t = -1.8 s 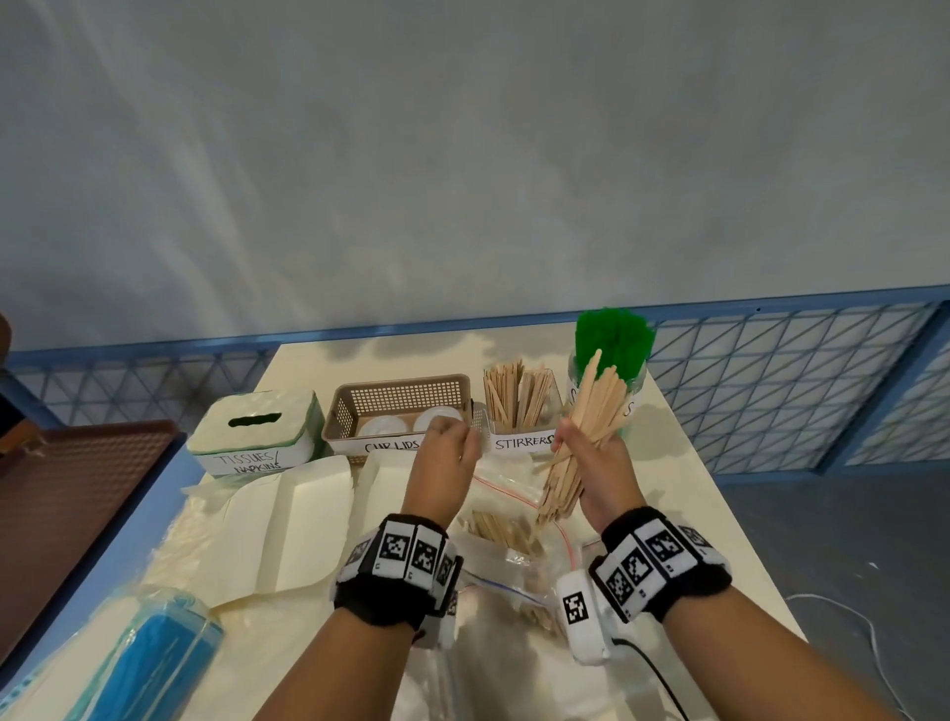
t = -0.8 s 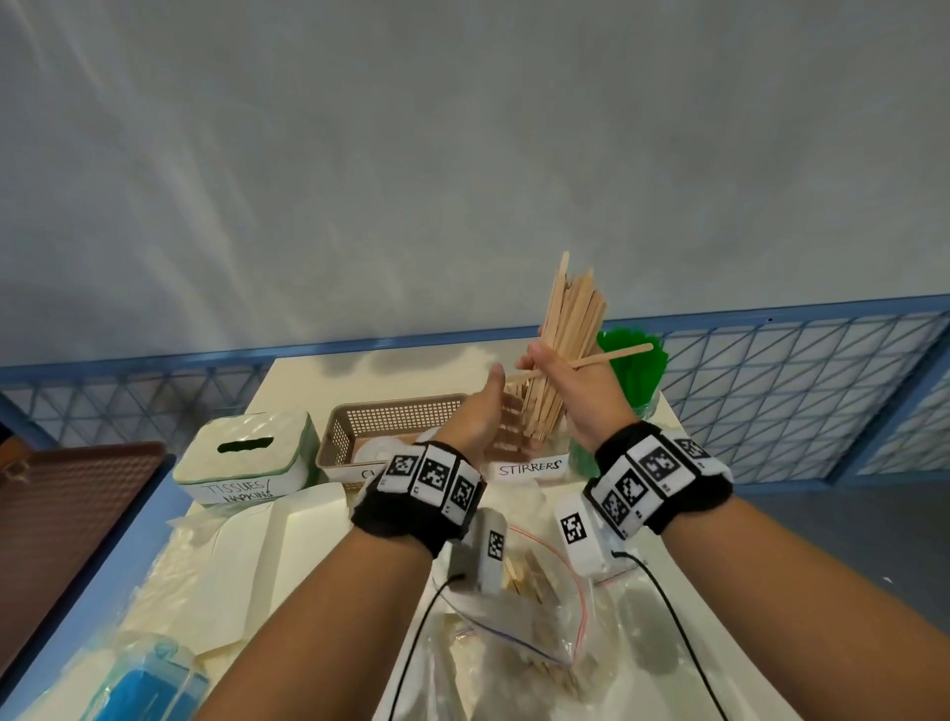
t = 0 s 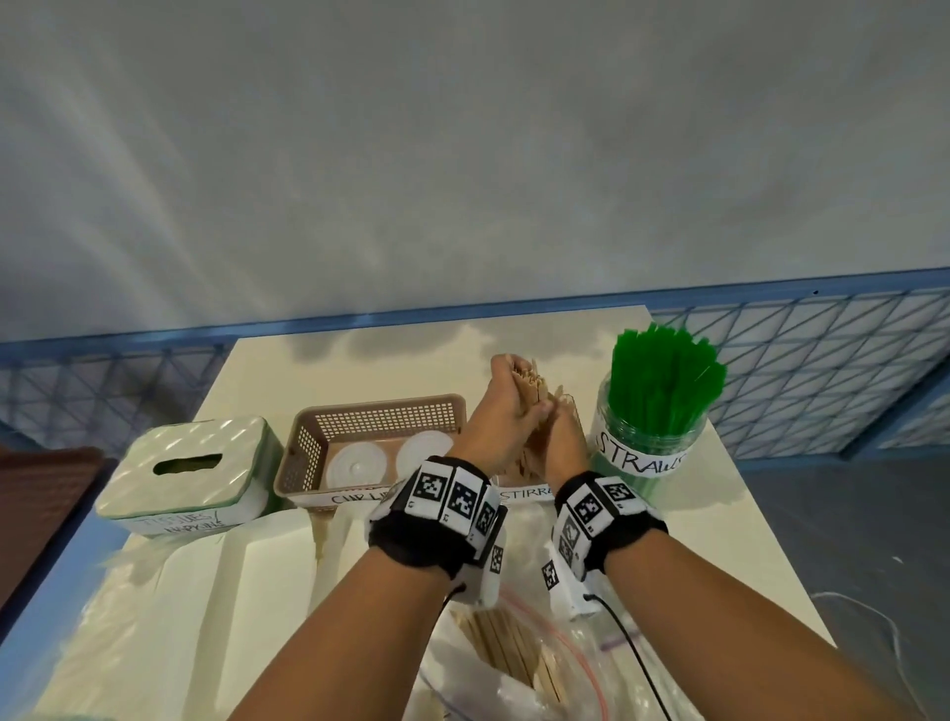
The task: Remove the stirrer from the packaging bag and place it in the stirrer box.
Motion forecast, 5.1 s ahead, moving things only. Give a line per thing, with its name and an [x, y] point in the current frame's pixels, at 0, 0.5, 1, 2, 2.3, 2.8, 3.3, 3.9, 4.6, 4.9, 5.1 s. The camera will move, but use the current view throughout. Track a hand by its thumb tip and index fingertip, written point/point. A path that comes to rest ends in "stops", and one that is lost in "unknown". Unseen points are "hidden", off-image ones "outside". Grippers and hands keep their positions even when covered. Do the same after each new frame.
bunch of wooden stirrers: [508, 648] [508, 648] [508, 648] [512, 651] [519, 667] [516, 639] [528, 633] [528, 637] [529, 635] [539, 618] [559, 616]
clear zip bag with white label: [517, 662] [517, 662] [517, 662] [512, 666] [525, 668] [521, 672] [513, 655] [507, 643] [503, 644] [499, 635] [498, 628]
left hand: [548, 399]/[529, 370] [539, 420]/[523, 397] [534, 423]/[533, 380] [465, 588]/[471, 595] [497, 594]/[502, 589] [520, 582]/[504, 555] [504, 578]/[503, 547] [456, 565]/[461, 568] [500, 568]/[467, 546] [429, 567]/[447, 567] [421, 576]/[449, 562]
right hand: [544, 404]/[514, 402] [532, 421]/[515, 415] [533, 431]/[546, 398] [509, 662]/[513, 612] [539, 676]/[531, 619] [537, 634]/[538, 613] [516, 656]/[516, 643] [501, 658]/[511, 645] [498, 650]/[497, 641] [502, 638]/[507, 632] [524, 607]/[524, 606]

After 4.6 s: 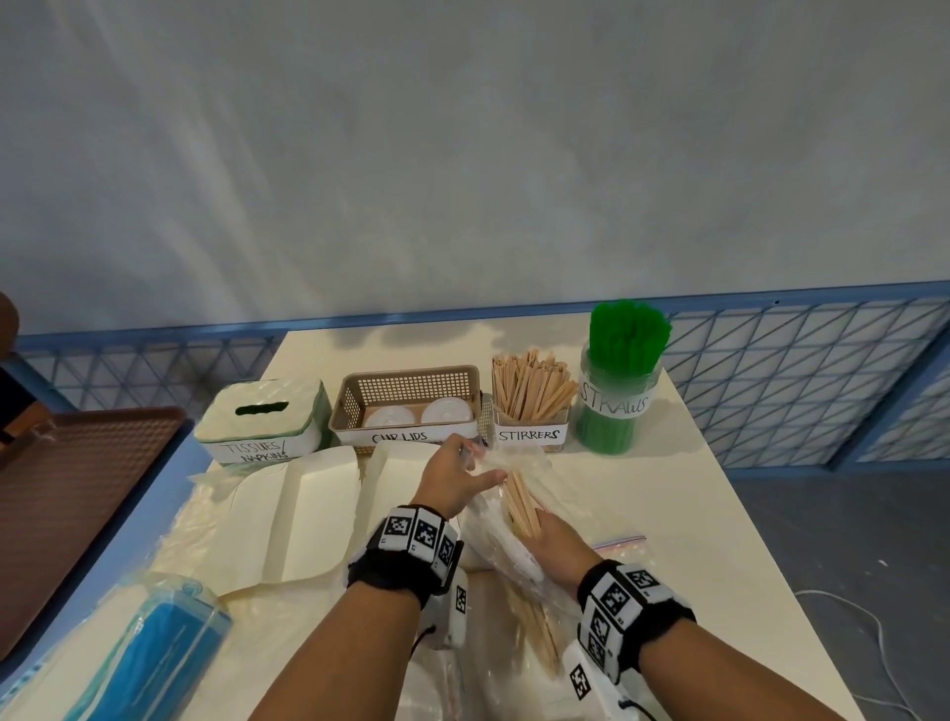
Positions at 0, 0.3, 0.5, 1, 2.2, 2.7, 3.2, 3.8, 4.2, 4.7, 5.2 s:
bunch of wooden stirrers: [524, 510] [530, 490] [545, 485] [568, 477] [537, 327] [520, 358] [521, 366] [528, 365] hidden hidden hidden
bunch of wooden stirrers: [537, 632] [537, 632] [537, 632] [537, 632] [537, 632] [537, 632] [537, 632] [537, 632] [537, 632] [520, 534] [537, 521]
clear zip bag with white label: [505, 538] [502, 534] [502, 536] [518, 563] [505, 555] [505, 555] [505, 555] [505, 555] [505, 555] [514, 556] [519, 539]
left hand: [504, 469]/[479, 455] [450, 472]/[464, 468] [444, 482]/[464, 474] [487, 450]/[485, 445] [519, 330]/[509, 314] [528, 350]/[517, 334] [525, 368]/[511, 343] [530, 369]/[535, 344] [506, 437]/[484, 416] [471, 492]/[472, 490] [516, 484]/[514, 491]
right hand: [501, 527]/[500, 529] [504, 515]/[508, 511] [520, 492]/[520, 490] [555, 446]/[556, 455] [513, 316]/[516, 305] [515, 368]/[503, 365] [520, 386]/[500, 392] [516, 394]/[526, 358] [515, 411]/[515, 387] [520, 544]/[526, 563] [522, 567]/[515, 562]

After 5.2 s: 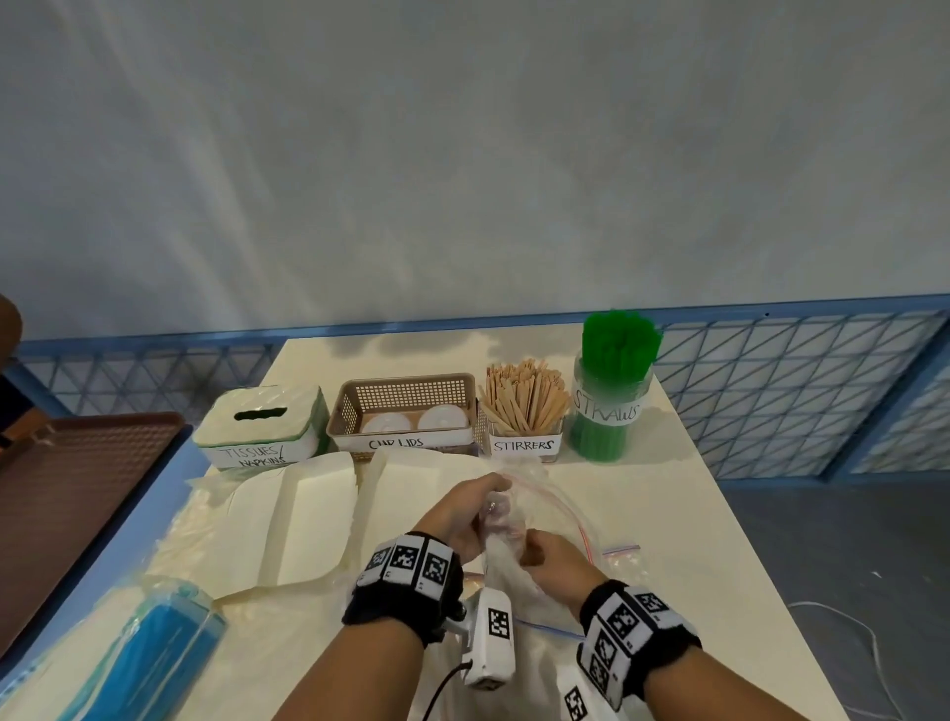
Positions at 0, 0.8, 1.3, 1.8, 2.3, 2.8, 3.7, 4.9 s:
bunch of wooden stirrers: [532, 522] [562, 489] [571, 360] [541, 378] [526, 388] hidden hidden hidden
clear zip bag with white label: [512, 543] [494, 549] [485, 555] [485, 555] [485, 555] [485, 555] [485, 555] [496, 581]
left hand: [510, 488]/[507, 495] [441, 489]/[437, 492] [465, 376]/[440, 353] [499, 430]/[472, 363] [515, 433]/[491, 372] [509, 434]/[480, 371] [529, 402]/[509, 352] [441, 516]/[441, 483]
right hand: [515, 570]/[507, 565] [560, 459]/[552, 478] [563, 344]/[552, 370] [530, 365]/[527, 376] [503, 390]/[513, 379] [517, 425]/[569, 381] [516, 377]/[527, 353] [515, 543]/[507, 518]

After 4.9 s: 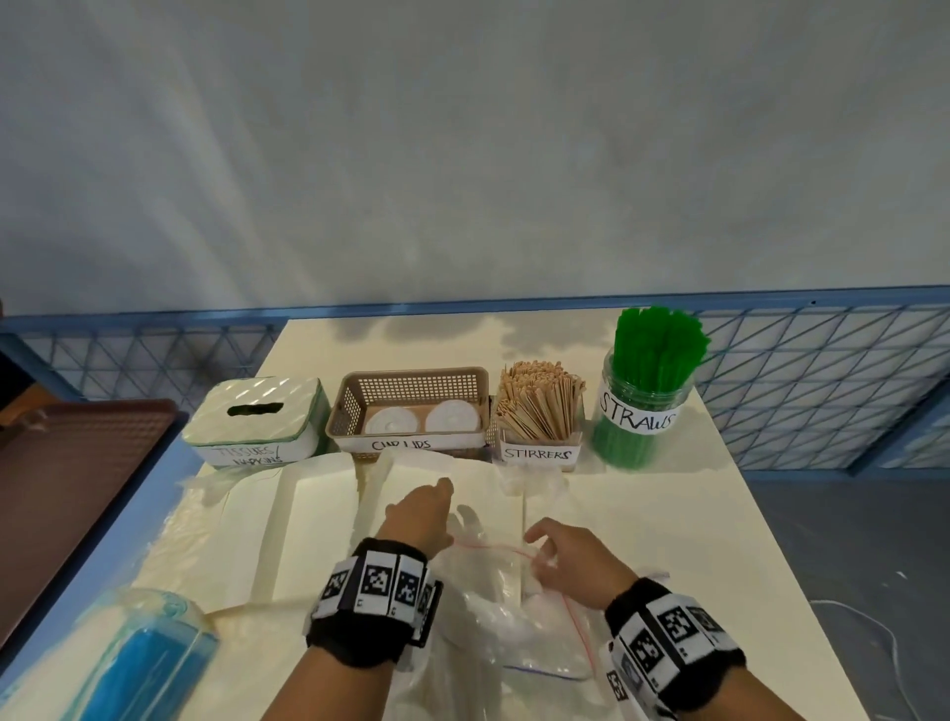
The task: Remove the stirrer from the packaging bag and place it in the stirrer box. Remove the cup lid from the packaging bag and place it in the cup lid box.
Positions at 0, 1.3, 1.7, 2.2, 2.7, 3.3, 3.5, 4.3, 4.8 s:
clear zip bag with white label: [508, 607] [531, 500] [523, 434] [514, 424] [493, 430] [524, 475] [550, 457] [528, 494] [545, 483]
left hand: [449, 534]/[450, 494] [460, 444]/[419, 427] [498, 454]/[505, 454] [450, 443]/[458, 451] [457, 433]/[423, 370] [533, 440]/[495, 386] [478, 455]/[422, 376] [487, 451]/[472, 432] [444, 434]/[445, 435]
right hand: [531, 568]/[522, 537] [621, 435]/[599, 442] [536, 482]/[563, 420] [584, 435]/[587, 437] [560, 469]/[563, 431] [564, 442]/[546, 435] [625, 413]/[605, 421] [551, 432]/[552, 402] [612, 410]/[609, 390]

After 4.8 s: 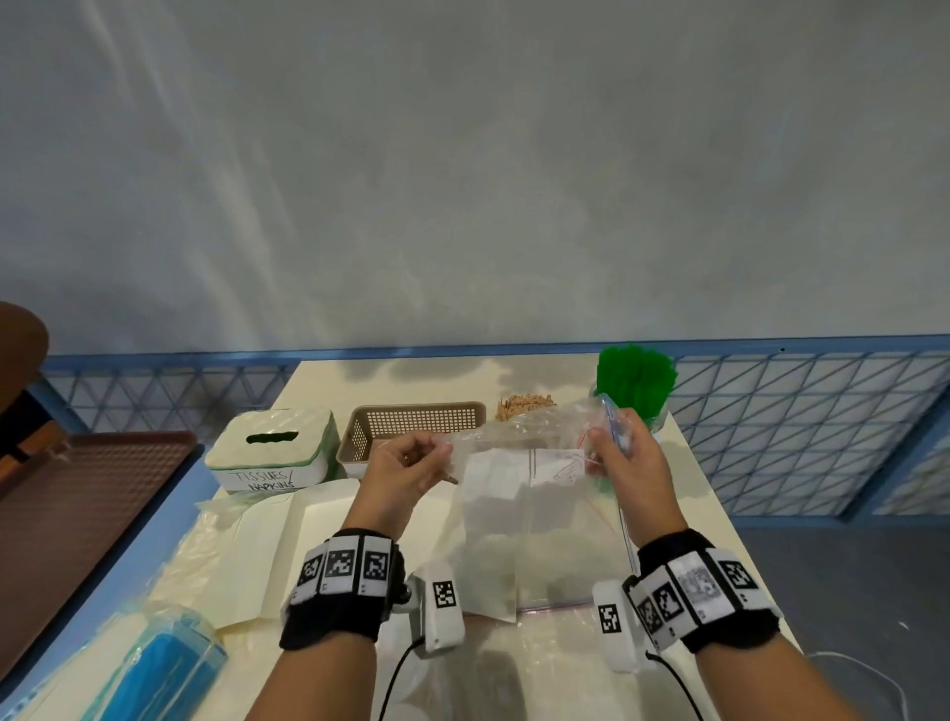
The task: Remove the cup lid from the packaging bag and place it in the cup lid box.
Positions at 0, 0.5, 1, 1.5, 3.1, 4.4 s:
clear zip bag with white label: [534, 491] [520, 494] [543, 499] [522, 508] [601, 712] [571, 684]
left hand: [447, 448]/[448, 448] [446, 405]/[440, 409] [482, 492]/[474, 471] [431, 454]/[422, 440] [482, 712]/[440, 594] [556, 704]/[521, 634]
right hand: [591, 427]/[588, 409] [566, 449]/[624, 401] [568, 403]/[569, 402] [597, 414]/[595, 411] [658, 692]/[663, 625] [595, 693]/[593, 623]

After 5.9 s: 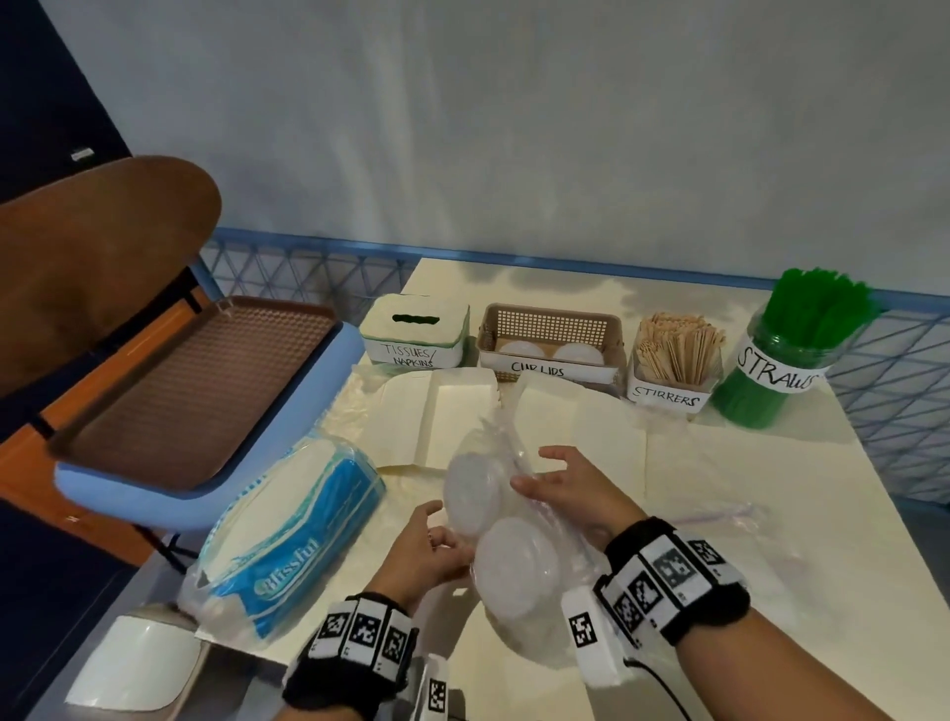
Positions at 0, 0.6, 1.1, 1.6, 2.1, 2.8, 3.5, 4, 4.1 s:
clear zip bag of cup lids: [517, 543] [516, 535] [558, 532] [579, 548] [571, 542] [541, 545] [556, 551] stops
stack of small white cup lids: [477, 491] [462, 488] hidden hidden hidden [485, 505] [498, 508] [514, 504] [519, 497]
left hand: [486, 559]/[453, 506] [444, 539]/[409, 478] [572, 426]/[549, 443] [587, 441]/[578, 459] [522, 444]/[508, 446] [493, 523]/[457, 499] [508, 541]/[467, 484] unknown
right hand: [507, 478]/[531, 453] [558, 452]/[558, 445] [573, 456]/[551, 426] [576, 464]/[584, 463] [587, 451]/[578, 451] [580, 486]/[597, 469] [561, 498]/[565, 483] [509, 514]/[528, 474] [501, 506]/[525, 468]

